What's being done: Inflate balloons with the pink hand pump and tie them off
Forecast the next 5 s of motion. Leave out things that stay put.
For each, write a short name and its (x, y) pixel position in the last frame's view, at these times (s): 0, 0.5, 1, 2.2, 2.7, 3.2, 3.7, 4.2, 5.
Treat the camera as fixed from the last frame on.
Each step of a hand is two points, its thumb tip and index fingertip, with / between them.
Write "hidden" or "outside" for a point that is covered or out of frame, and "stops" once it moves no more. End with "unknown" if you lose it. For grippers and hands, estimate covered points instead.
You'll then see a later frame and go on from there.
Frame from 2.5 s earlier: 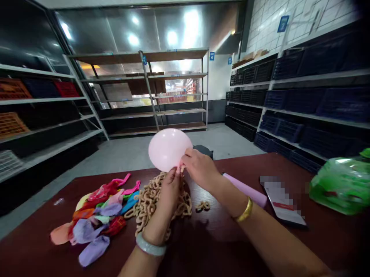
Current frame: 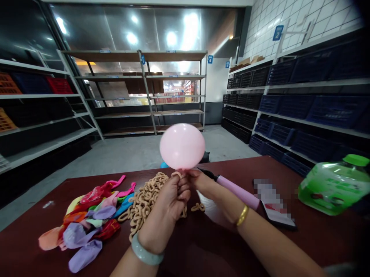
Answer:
pale pink inflated balloon: (182, 146) (178, 144) (185, 146) (180, 147) (182, 151) (183, 145) (180, 143) (183, 156) (181, 144)
tan plastic hook: (177, 175) (188, 177) hidden (185, 180) (188, 182) (190, 178) (189, 180) (189, 182) (192, 184)
left hand: (187, 174)/(181, 178) (195, 178)/(190, 177) (188, 173)/(185, 177) (184, 176)/(188, 177) (184, 179)/(185, 180) (189, 176)/(192, 176) (188, 177)/(191, 176) (190, 178)/(191, 180) (189, 176)/(190, 174)

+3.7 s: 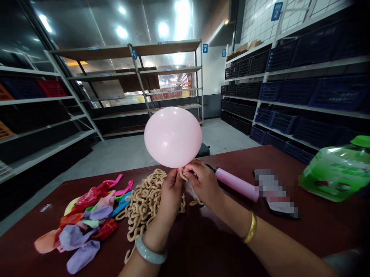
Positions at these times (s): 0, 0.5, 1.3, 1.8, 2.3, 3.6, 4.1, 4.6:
pale pink inflated balloon: (173, 137) (176, 150) (174, 138) (172, 144) (158, 144) (138, 158) hidden hidden
hot pink balloon: (112, 183) (112, 183) (112, 183) (112, 183) (112, 183) (112, 183) (112, 183) (134, 171)
pink hand pump: (234, 183) (234, 183) (234, 183) (234, 183) (234, 183) (234, 183) (234, 183) (226, 177)
tan plastic hook: (184, 175) (184, 177) (188, 179) (201, 175) hidden hidden hidden hidden
left hand: (183, 172)/(186, 171) (185, 173)/(187, 175) (184, 171)/(186, 169) (198, 176)/(195, 184) (186, 173)/(184, 179) (157, 173)/(162, 171) (129, 174)/(137, 172) (134, 171)/(149, 176)
right hand: (186, 171)/(185, 175) (184, 172)/(182, 169) (187, 168)/(188, 171) (194, 161)/(195, 163) (184, 172)/(182, 172) unknown

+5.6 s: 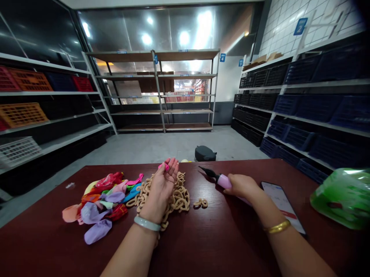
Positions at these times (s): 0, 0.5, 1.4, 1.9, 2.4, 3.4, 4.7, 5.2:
hot pink balloon: (165, 166) (165, 166) (172, 168) (169, 166) (159, 161) (163, 168) (160, 166) (156, 168)
pink hand pump: (227, 183) (205, 184) (205, 182) (204, 183) (203, 182) (200, 185) (204, 184) (199, 188)
left hand: (166, 164)/(168, 160) (167, 163)/(170, 159) (182, 166)/(183, 167) (181, 165)/(180, 160) (178, 162)/(172, 153) (175, 164)/(175, 166) (174, 162)/(178, 167) (179, 165)/(179, 171)
right hand: (226, 190)/(228, 182) (204, 191)/(207, 179) (205, 189)/(207, 177) (202, 193)/(205, 181) (203, 192)/(208, 181) (201, 193)/(203, 182) (201, 193)/(206, 182) (198, 198)/(202, 187)

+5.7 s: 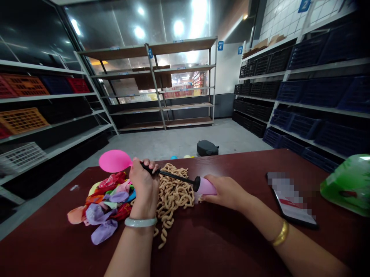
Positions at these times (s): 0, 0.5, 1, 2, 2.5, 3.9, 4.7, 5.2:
hot pink balloon: (115, 161) (149, 161) (108, 162) (132, 158) (115, 163) (93, 160) (126, 156) (104, 163)
left hand: (141, 155)/(142, 163) (175, 161)/(178, 170) (139, 154)/(140, 161) (158, 156)/(159, 164) (149, 156)/(149, 163) (139, 155)/(141, 162) (158, 157)/(158, 164) (146, 156)/(149, 163)
right hand: (202, 198)/(206, 185) (195, 198)/(201, 185) (201, 199)/(204, 186) (197, 200)/(198, 183) (202, 198)/(203, 179) (199, 199)/(201, 179) (198, 199)/(200, 183) (203, 192)/(204, 174)

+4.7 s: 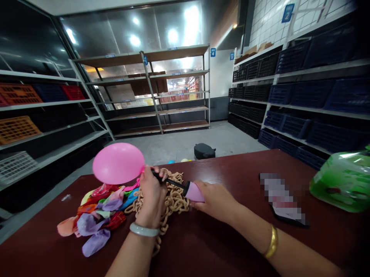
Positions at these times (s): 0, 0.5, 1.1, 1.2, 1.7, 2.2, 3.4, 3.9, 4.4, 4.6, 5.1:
hot pink balloon: (119, 163) (96, 171) (139, 162) (132, 158) (72, 174) (126, 163) (131, 163) (73, 164) (104, 162) (119, 159) (61, 178)
left hand: (152, 163)/(152, 170) (139, 163)/(142, 169) (169, 166)/(170, 174) (161, 164)/(163, 171) (132, 161)/(136, 168) (167, 166)/(171, 173) (169, 168)/(173, 175) (130, 161)/(133, 168) (157, 166)/(161, 172) (167, 166)/(172, 175) (126, 161)/(129, 168)
right hand: (193, 204)/(194, 187) (197, 196)/(198, 178) (193, 201)/(194, 185) (194, 202)/(194, 185) (197, 197)/(198, 178) (191, 200)/(193, 181) (193, 200)/(194, 184) (194, 204)/(193, 186) (191, 201)/(194, 182) (189, 202)/(192, 184) (196, 203)/(195, 183)

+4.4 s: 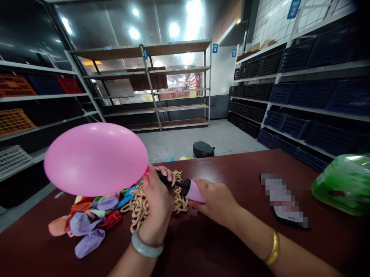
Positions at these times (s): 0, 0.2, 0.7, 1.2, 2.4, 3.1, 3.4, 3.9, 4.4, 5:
hot pink balloon: (97, 159) (114, 156) (48, 176) (116, 165) (75, 160) (109, 152) (63, 153) (97, 156) (84, 147) (81, 167)
left hand: (155, 164)/(159, 171) (165, 165)/(171, 174) (121, 159)/(125, 166) (163, 166)/(166, 173) (149, 162)/(153, 165) (164, 161)/(166, 172) (132, 158)/(130, 166) (156, 162)/(158, 171) (145, 158)/(146, 166) (145, 161)/(148, 169)
right hand: (190, 202)/(193, 181) (188, 202)/(191, 183) (195, 203)/(195, 182) (198, 198)/(198, 179) (187, 208)/(187, 184) (185, 209)/(185, 188) (190, 214)/(188, 190) (190, 204)/(191, 182) (189, 208)/(189, 185) (196, 201)/(195, 179)

